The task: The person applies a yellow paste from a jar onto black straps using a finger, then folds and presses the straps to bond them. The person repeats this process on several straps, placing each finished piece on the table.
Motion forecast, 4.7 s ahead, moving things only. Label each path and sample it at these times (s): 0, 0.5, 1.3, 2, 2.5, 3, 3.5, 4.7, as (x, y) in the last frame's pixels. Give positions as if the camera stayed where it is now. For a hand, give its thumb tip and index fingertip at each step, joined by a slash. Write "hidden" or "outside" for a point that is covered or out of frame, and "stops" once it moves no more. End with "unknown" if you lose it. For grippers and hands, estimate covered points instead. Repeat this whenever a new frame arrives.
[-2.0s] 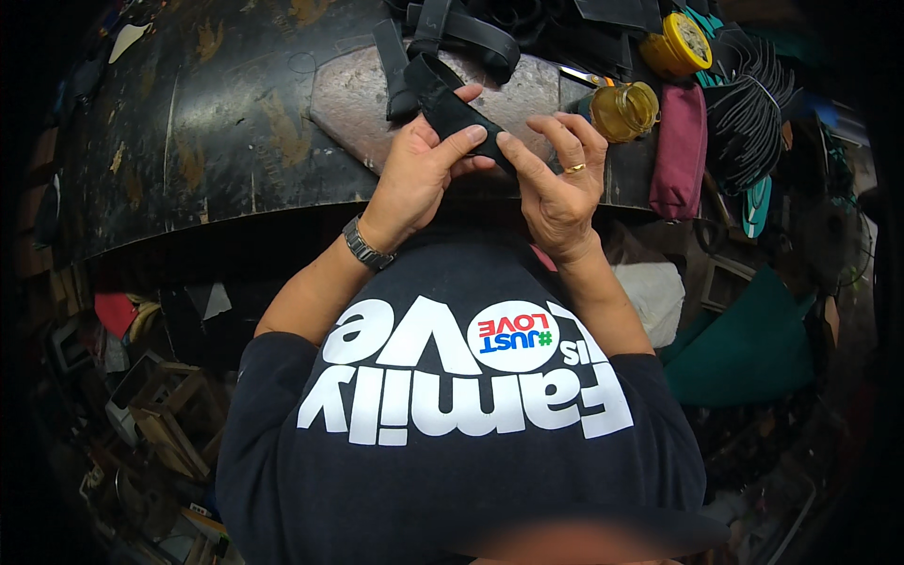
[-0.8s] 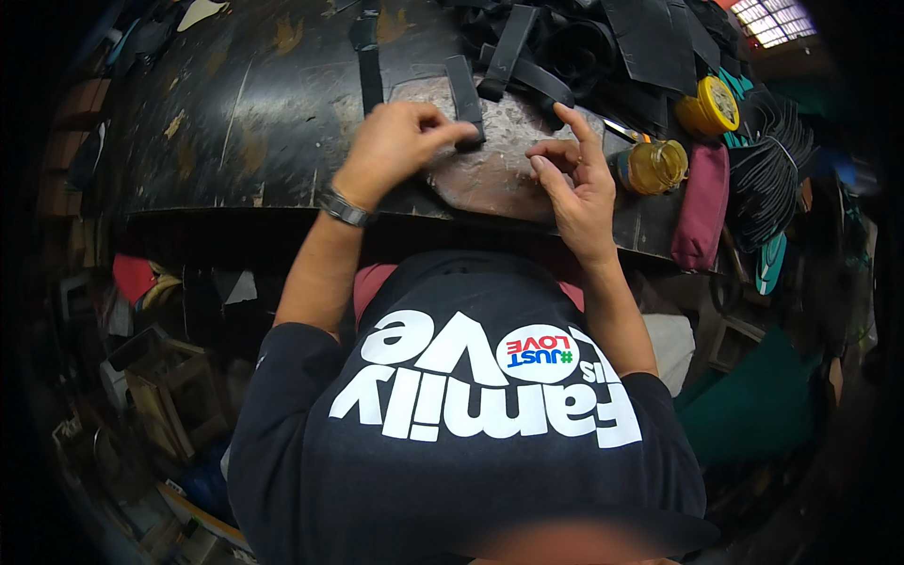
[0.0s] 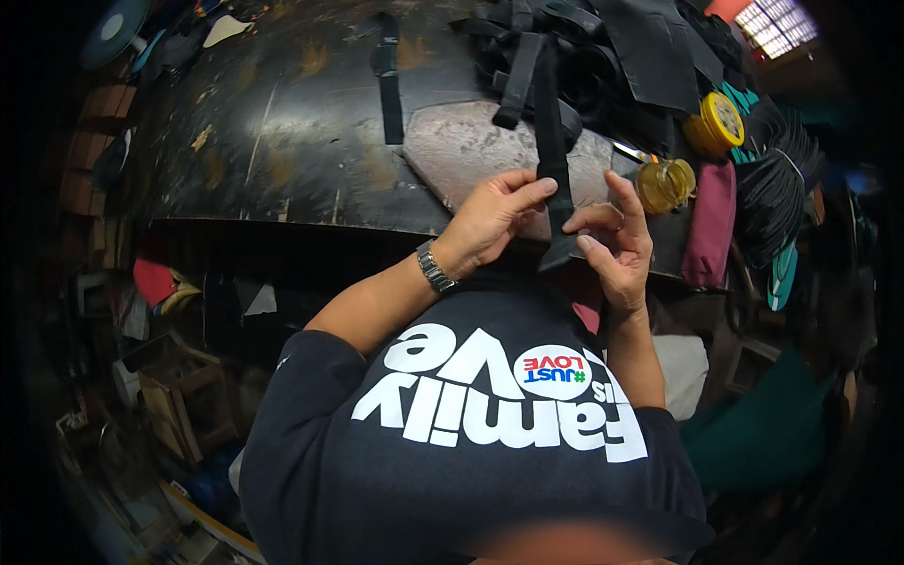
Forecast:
black strap: (554, 162) (558, 188) (565, 188) (558, 184) (563, 195) (546, 189) (549, 184) (539, 173)
left hand: (547, 180)/(554, 186) (567, 204)/(565, 198) (573, 212)/(574, 205) (560, 207)/(561, 189) (563, 213)/(561, 196) (554, 199)/(556, 167) (554, 200)/(555, 170) (520, 159)/(540, 147)
right hand: (586, 240)/(606, 173) (671, 171)/(668, 170) (663, 226)/(658, 196) (579, 223)/(621, 162) (583, 212)/(608, 162) (600, 209)/(614, 181) (575, 215)/(575, 194) (567, 240)/(608, 164)

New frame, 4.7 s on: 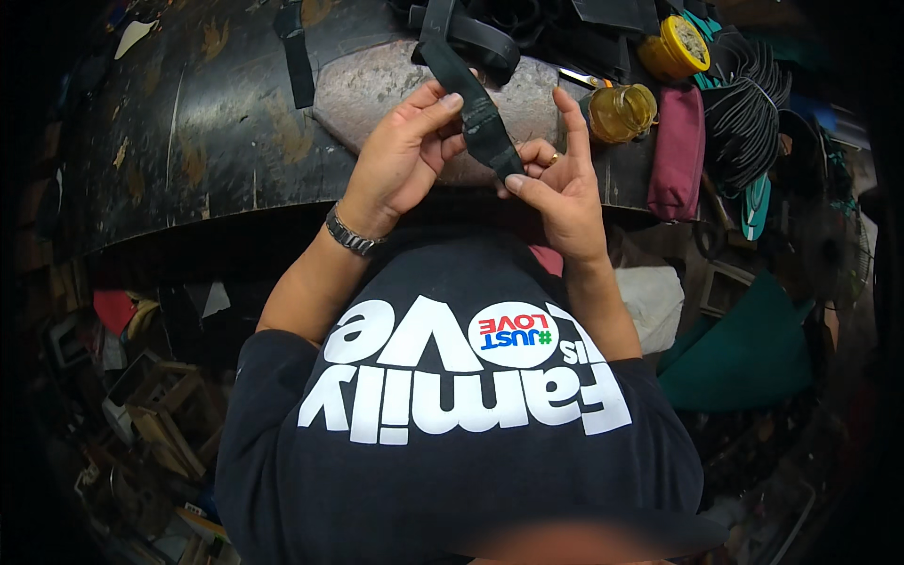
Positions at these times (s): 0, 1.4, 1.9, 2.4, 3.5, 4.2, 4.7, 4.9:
black strap: (475, 110) (467, 123) (471, 129) (471, 127) (472, 128) (474, 127) (472, 124) (471, 119)
left hand: (447, 98)/(471, 81) (489, 151)/(481, 108) (490, 151)/(479, 106) (490, 148)/(481, 108) (457, 128)/(470, 97) (463, 130)/(476, 101) stops
right hand: (514, 182)/(554, 93) (536, 155)/(552, 122) (516, 161)/(512, 141) (511, 163)/(509, 141) (545, 174)/(527, 144) (519, 162)/(522, 139) (517, 159)/(502, 141) (515, 174)/(498, 159)

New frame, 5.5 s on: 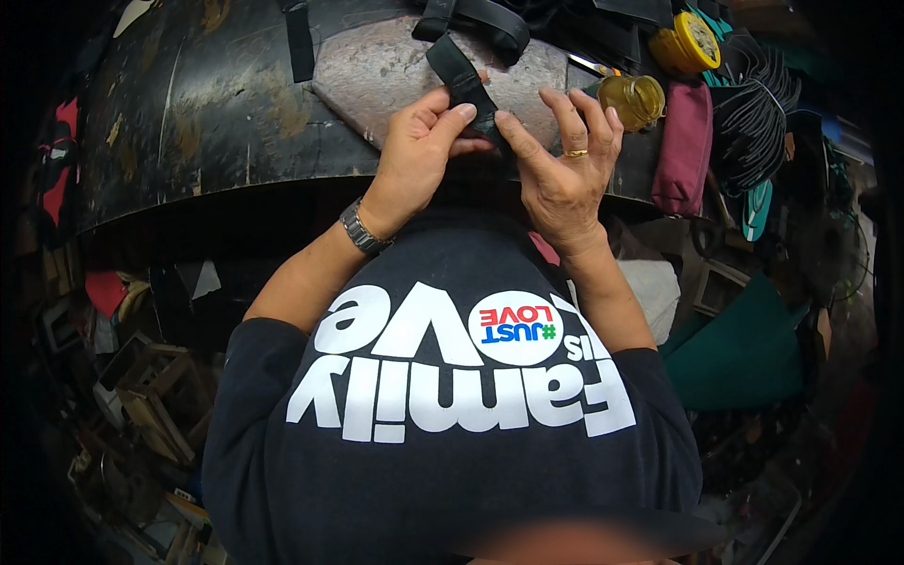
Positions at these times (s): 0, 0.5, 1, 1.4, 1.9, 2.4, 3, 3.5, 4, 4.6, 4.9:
black strap: (477, 103) (482, 104) (500, 101) (510, 106) (442, 90) (269, 31) (264, 39) stops
black strap: (438, 13) (438, 13) (438, 13) (438, 13) (438, 13) (438, 13) outside (489, 22) (485, 71) (503, 106) (512, 116)
left hand: (470, 106)/(483, 77) (475, 110)/(494, 87) (486, 100)/(507, 78) (498, 107)/(519, 83) (419, 80)/(441, 48) (255, 23)/(248, 5) (442, 18)/(424, 9) (477, 54)/(470, 41) (475, 97)/(497, 77) (485, 100)/(491, 94) (486, 103)/(493, 99)
right hand: (525, 144)/(500, 121) (656, 95)/(649, 88) (662, 131)/(662, 109) (579, 151)/(556, 120) (553, 148)/(556, 94) (539, 138)/(562, 78) (524, 106)/(549, 46) (495, 74)/(539, 10) (525, 98)/(548, 29) (656, 90)/(646, 85) (662, 84)/(662, 72)

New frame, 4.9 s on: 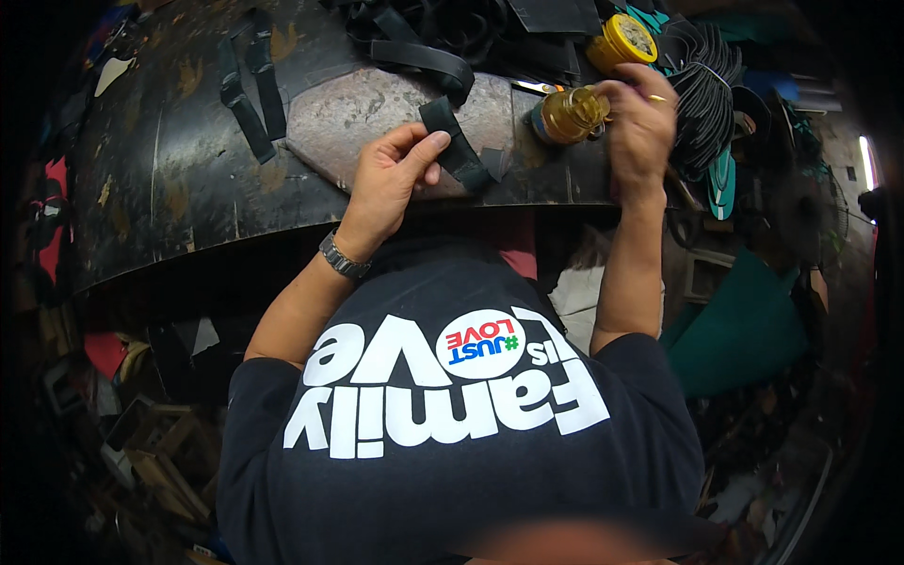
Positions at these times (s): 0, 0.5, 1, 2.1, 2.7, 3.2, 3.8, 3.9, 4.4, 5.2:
black strap: (458, 148) (480, 148) (451, 139) (455, 143) (450, 149) (445, 140) (451, 152) (451, 150) (458, 158) (450, 147)
left hand: (439, 140)/(446, 135) (467, 148)/(468, 145) (462, 164)/(463, 145) (468, 165)/(466, 165) (454, 154)/(459, 150) (452, 147)/(459, 140) (456, 148)/(467, 145) (459, 150)/(468, 150) (460, 148)/(466, 147) (452, 142)/(460, 141)
right hand: (597, 90)/(598, 78) (578, 157)/(576, 127) (477, 170)/(506, 93) (479, 157)/(516, 90) (501, 145)/(523, 106) (474, 160)/(471, 137) (471, 158)/(490, 92) (473, 159)/(494, 92) (498, 144)/(524, 98) (489, 154)/(479, 128)

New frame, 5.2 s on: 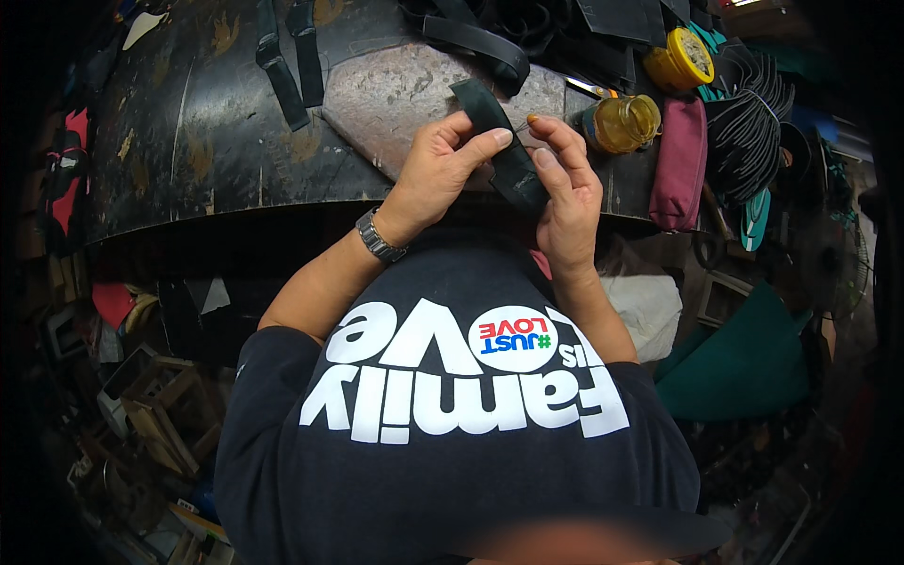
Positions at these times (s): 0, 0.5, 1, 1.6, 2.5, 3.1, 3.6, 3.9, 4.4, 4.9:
black strap: (501, 141) (502, 137) (497, 133) (497, 122) (504, 147) (503, 147) (504, 149) (500, 149) (495, 145) (492, 145)
left hand: (500, 134)/(509, 133) (499, 138)/(510, 141) (482, 125)/(500, 142) (462, 105)/(483, 113) (512, 167)/(507, 127) (513, 178)/(505, 126) (512, 174)/(506, 127) (503, 170)/(500, 127) (504, 172)/(507, 136) (511, 177)/(510, 121)
right hand: (538, 153)/(530, 124) (524, 158)/(526, 132) (524, 161)/(511, 139) (535, 175)/(577, 105) (532, 156)/(565, 106) (529, 164)/(550, 108) (532, 175)/(567, 116) (531, 167)/(569, 101) (522, 182)/(532, 116) (523, 175)/(545, 95)

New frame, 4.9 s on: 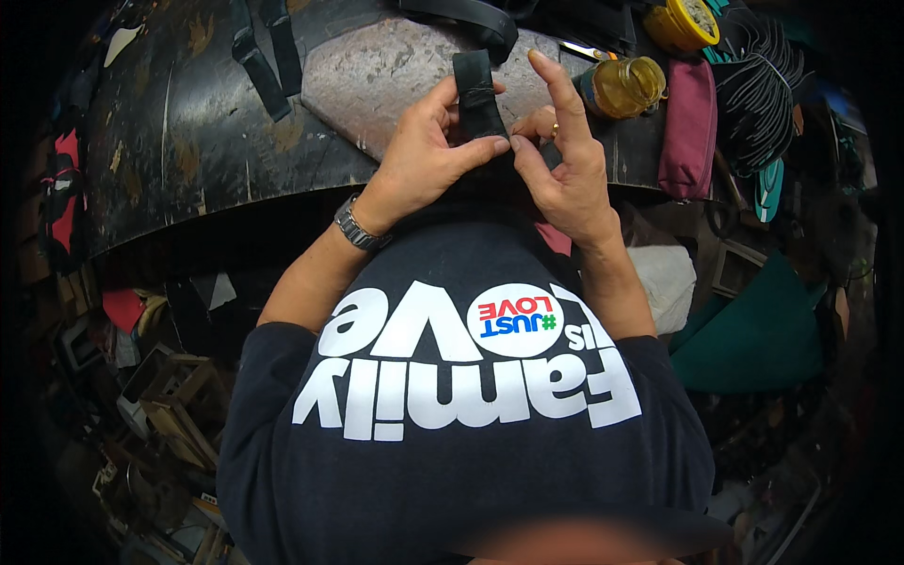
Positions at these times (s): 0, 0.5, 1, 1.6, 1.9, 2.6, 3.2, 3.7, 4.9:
black strap: (482, 116) (476, 105) (471, 103) (454, 103) (458, 105) (478, 110) (482, 108) (480, 105) (212, 70)
left hand: (505, 149)/(500, 89) (491, 115)/(469, 67) (497, 121)/(473, 68) (478, 113)/(474, 73) (467, 107)/(467, 66) (480, 111)/(482, 68) (492, 112)/(493, 68) (495, 115)/(487, 61) (205, 69)/(203, 37)
right hand: (518, 146)/(534, 59) (517, 139)/(527, 114) (509, 129)/(509, 108) (516, 135)/(502, 111) (522, 139)/(496, 118) (663, 90)/(647, 83) (651, 109)/(639, 88) (520, 141)/(524, 111) (524, 148)/(529, 90)

